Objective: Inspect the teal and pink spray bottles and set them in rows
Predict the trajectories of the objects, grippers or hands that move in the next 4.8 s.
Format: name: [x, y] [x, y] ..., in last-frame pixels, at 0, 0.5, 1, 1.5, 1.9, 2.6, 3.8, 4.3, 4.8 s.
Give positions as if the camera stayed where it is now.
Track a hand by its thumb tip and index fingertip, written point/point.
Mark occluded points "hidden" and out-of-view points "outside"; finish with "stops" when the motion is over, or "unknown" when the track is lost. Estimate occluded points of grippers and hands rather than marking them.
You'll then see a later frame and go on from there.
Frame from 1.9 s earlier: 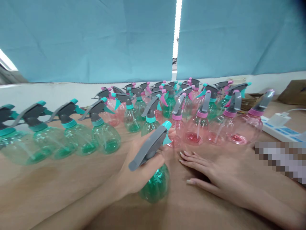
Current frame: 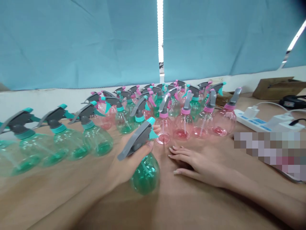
teal spray bottle with grey trigger head: hidden [132, 164] [114, 147] [119, 134] [118, 128] stops
teal spray bottle with grey trigger head: [140, 121] [140, 121] [140, 121] [140, 121] [140, 121] [141, 127] [157, 172] [157, 183] [149, 158]
right hand: [175, 174]/[167, 158] [135, 195]/[138, 152] [107, 162]/[117, 138] [116, 144]/[126, 132] [117, 148]/[125, 129] [138, 133]/[147, 121] [147, 187]/[154, 155] [166, 206]/[157, 160] [174, 168]/[167, 156]

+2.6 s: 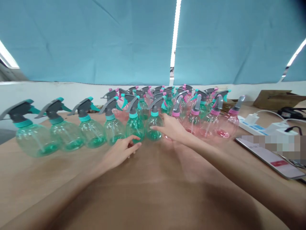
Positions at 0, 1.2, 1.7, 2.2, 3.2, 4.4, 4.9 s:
teal spray bottle with grey trigger head: [154, 121] [178, 154] [183, 157] [172, 142] [172, 139] [173, 137] [169, 138]
left hand: [141, 142]/[140, 142] [183, 140]/[172, 120] [182, 144]/[187, 139] [173, 132]/[174, 132] [176, 136]/[176, 131] [174, 134]/[176, 135] [170, 134]/[172, 136]
right hand: [152, 127]/[159, 117] [166, 168]/[169, 145] [183, 182]/[172, 149] [184, 159]/[176, 149] unknown

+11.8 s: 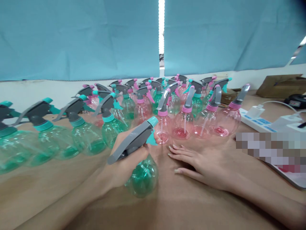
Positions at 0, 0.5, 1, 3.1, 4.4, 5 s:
teal spray bottle with grey trigger head: hidden hidden [141, 158] hidden [137, 130] [137, 125]
right hand: [176, 173]/[168, 155] [177, 173]/[169, 155] [177, 173]/[169, 155] [174, 173]/[168, 156] [134, 140]/[143, 128] [133, 135]/[140, 121]

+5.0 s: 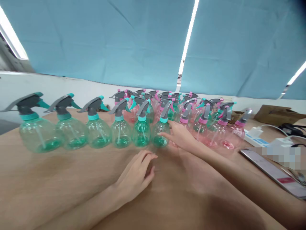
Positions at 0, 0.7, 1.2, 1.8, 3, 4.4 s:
pink spray bottle with grey trigger head: [183, 124] [183, 124] [183, 125] [198, 151] [198, 156] [195, 156]
left hand: [150, 167]/[157, 160] [150, 165]/[156, 160] [157, 161]/[158, 157] [208, 149]/[201, 123] [203, 149]/[207, 151] [201, 151]/[202, 146]
right hand: [159, 134]/[164, 124] [189, 133]/[191, 128] [179, 128]/[184, 125] [191, 159]/[191, 145] [198, 156]/[195, 151] [198, 165]/[190, 159]

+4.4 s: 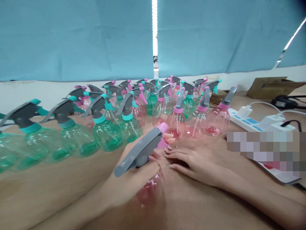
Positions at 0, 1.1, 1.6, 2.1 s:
left hand: [157, 162]/[162, 152] [160, 159]/[165, 162] [159, 160]/[160, 149] [158, 164]/[167, 150]

